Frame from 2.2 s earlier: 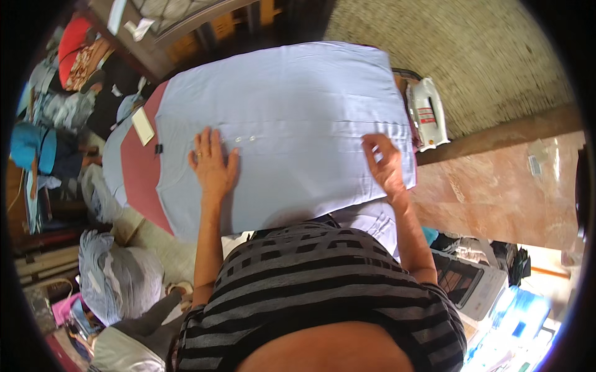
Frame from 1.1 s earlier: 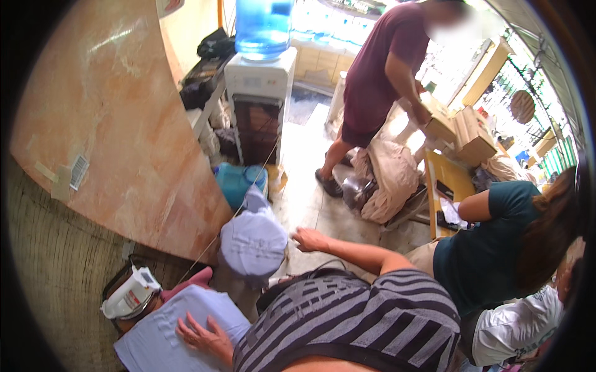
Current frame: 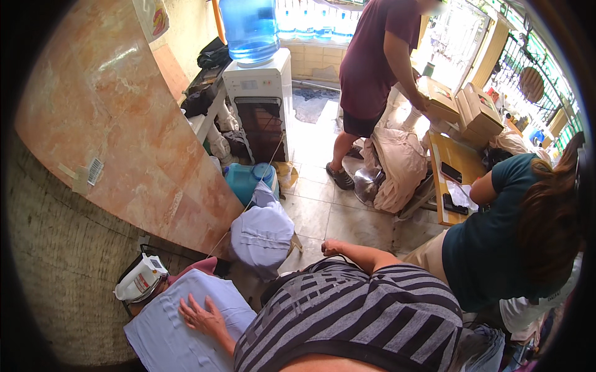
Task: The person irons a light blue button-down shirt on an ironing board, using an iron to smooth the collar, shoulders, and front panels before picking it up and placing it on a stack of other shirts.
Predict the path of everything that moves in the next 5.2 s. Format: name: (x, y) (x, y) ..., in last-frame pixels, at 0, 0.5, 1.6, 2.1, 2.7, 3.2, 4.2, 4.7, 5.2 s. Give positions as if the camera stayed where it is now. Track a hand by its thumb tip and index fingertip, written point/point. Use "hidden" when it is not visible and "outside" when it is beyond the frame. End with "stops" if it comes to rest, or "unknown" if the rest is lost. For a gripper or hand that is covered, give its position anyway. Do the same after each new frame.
white clothes iron: (141, 279) (141, 279) (141, 279) (141, 279) (141, 279) (141, 279) (147, 276) (150, 334) outside
left hand: (205, 300)/(189, 297) (206, 299)/(189, 297) (259, 275)/(275, 271) (253, 266)/(265, 266) (251, 286)/(262, 286) (263, 333)/(271, 334) (349, 329)/(348, 321) outside outside
right hand: (324, 255)/(321, 253) (321, 255)/(320, 252) (305, 246)/(303, 244) (304, 235)/(303, 234) (302, 244)/(300, 244) (290, 257)/(288, 255) (132, 283)/(133, 280) (141, 348)/(139, 339) outside

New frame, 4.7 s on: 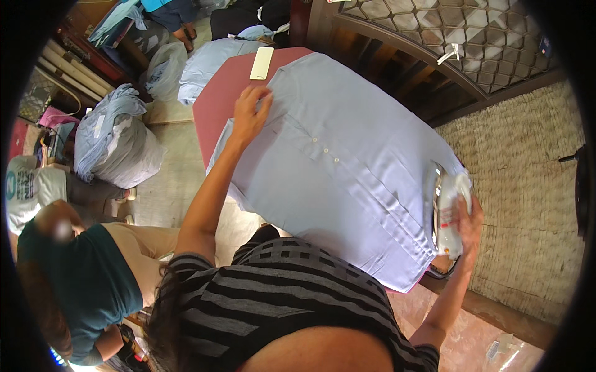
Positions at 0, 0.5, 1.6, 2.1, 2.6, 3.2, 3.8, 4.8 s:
white clothes iron: (450, 214) (356, 96) (325, 69) (324, 81) (331, 90) (332, 87) (303, 94) (327, 113)
left hand: (270, 96)/(269, 91) (286, 70)/(283, 69) (281, 72)/(278, 69) (273, 69)/(274, 67) (323, 169)/(325, 143) (335, 185)/(344, 158) (357, 203)/(364, 177) (348, 196)/(352, 173)
right hand: (461, 197)/(460, 201) (348, 72)/(360, 73) (308, 45)/(322, 50) (311, 62)/(322, 64) (317, 69)/(328, 71) (316, 65)/(325, 70) (279, 77)/(290, 74) (311, 91)/(323, 88)

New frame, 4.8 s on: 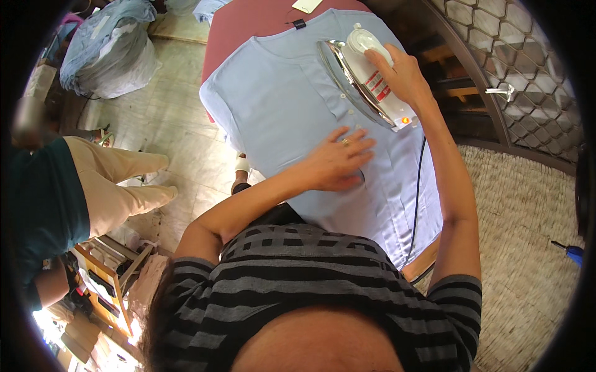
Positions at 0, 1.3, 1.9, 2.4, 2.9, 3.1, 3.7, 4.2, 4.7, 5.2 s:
white clothes iron: (367, 80) (301, 54) (270, 99) (248, 89) (231, 78) (257, 99) (242, 68) (247, 69) (299, 147) (348, 106)
left hand: (355, 173)/(369, 151) (237, 56)/(229, 57) (219, 84)/(214, 89) (218, 89)/(215, 97) (218, 91)/(217, 97) (218, 93)/(218, 100) (221, 93)/(219, 98) (219, 90)/(216, 99) (263, 80)/(265, 54) (257, 58)/(256, 39)
right hand: (369, 51)/(378, 54) (286, 33)/(307, 32) (253, 73)/(281, 78) (236, 64)/(262, 71) (225, 59)/(250, 64) (254, 79)/(276, 88) (232, 53)/(256, 58) (241, 63)/(254, 60) (299, 138)/(316, 144) (360, 94)/(373, 102)

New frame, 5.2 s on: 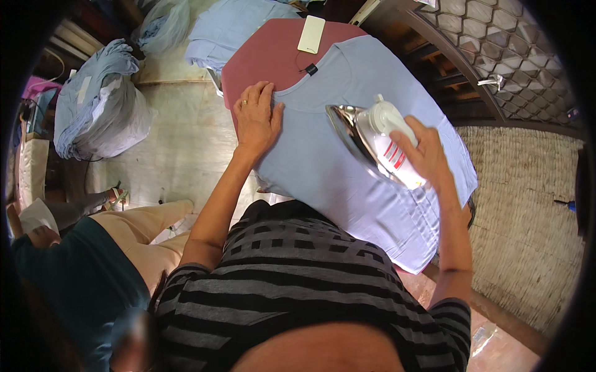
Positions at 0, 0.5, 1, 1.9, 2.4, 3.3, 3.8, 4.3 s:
white clothes iron: (380, 143) (353, 96) (351, 100) (435, 174) (383, 204) (372, 197) (373, 181) (363, 173)
left hand: (280, 106)/(273, 87) (268, 96)/(262, 95) (264, 94)/(257, 92) (321, 106)/(319, 97) (332, 106)/(326, 101) (344, 127)/(352, 119) (331, 144)/(343, 140) (333, 124)/(340, 116)
right hand: (390, 134)/(397, 134) (360, 93)/(365, 85) (361, 97)/(364, 87) (448, 162)/(448, 163) (396, 201)/(399, 209) (379, 203)/(388, 205) (383, 183)/(388, 192) (370, 175)/(378, 180)

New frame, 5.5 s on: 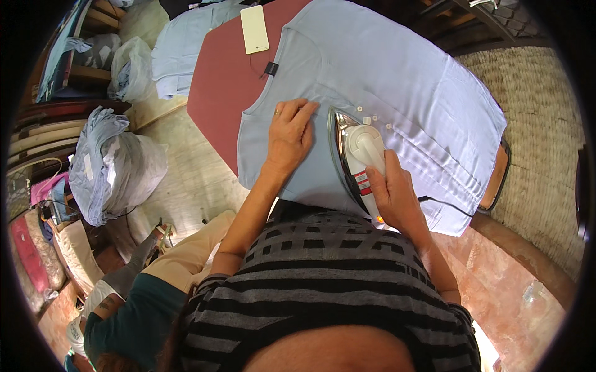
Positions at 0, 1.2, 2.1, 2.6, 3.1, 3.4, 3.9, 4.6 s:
white clothes iron: (359, 163) (355, 76) (357, 73) (471, 144) (439, 164) (439, 153) (478, 212) (473, 203)
left hand: (307, 120)/(316, 106) (344, 140)/(346, 127) (348, 147)/(350, 136) (337, 85)/(327, 74) (332, 64)/(321, 66) (335, 71)/(326, 64) (400, 159)/(410, 130) (423, 170)/(434, 145)
right hand: (368, 164)/(376, 163) (363, 60)/(371, 49) (338, 63)/(348, 49) (468, 124)/(468, 120) (440, 158)/(446, 158) (435, 143)/(442, 144) (485, 200)/(483, 192) (473, 207)/(476, 206)

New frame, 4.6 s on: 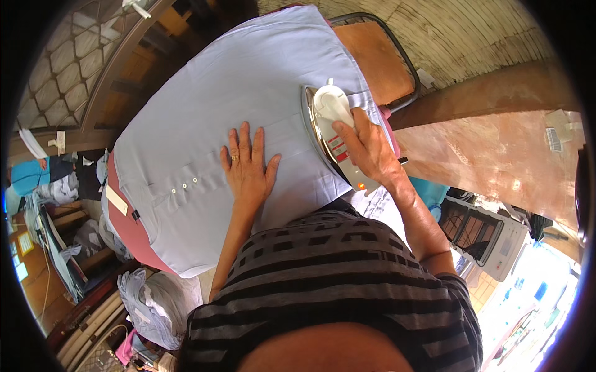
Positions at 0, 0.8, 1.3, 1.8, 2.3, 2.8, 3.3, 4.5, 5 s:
white clothes iron: (334, 135) (389, 143) (385, 130) (402, 84) (398, 56) (387, 45) stops
light blue buttoned shirt: (237, 153) (237, 153) (237, 153) (237, 153) (237, 153) (237, 153) (233, 153) (408, 185) (448, 267)
left hand: (275, 157)/(258, 131) (279, 162)/(261, 135) (279, 165)/(260, 137) (280, 159)/(263, 133) (268, 225)/(259, 218) (265, 227)/(276, 230) (260, 233)/(278, 236) (216, 259)/(228, 233) (410, 204)/(413, 199)
right hand: (342, 137)/(349, 129) (400, 129)/(410, 134) (393, 118)/(402, 115) (405, 62)/(412, 59) (397, 28)/(398, 34) (240, 55)/(232, 36) (199, 52)/(198, 49) unknown

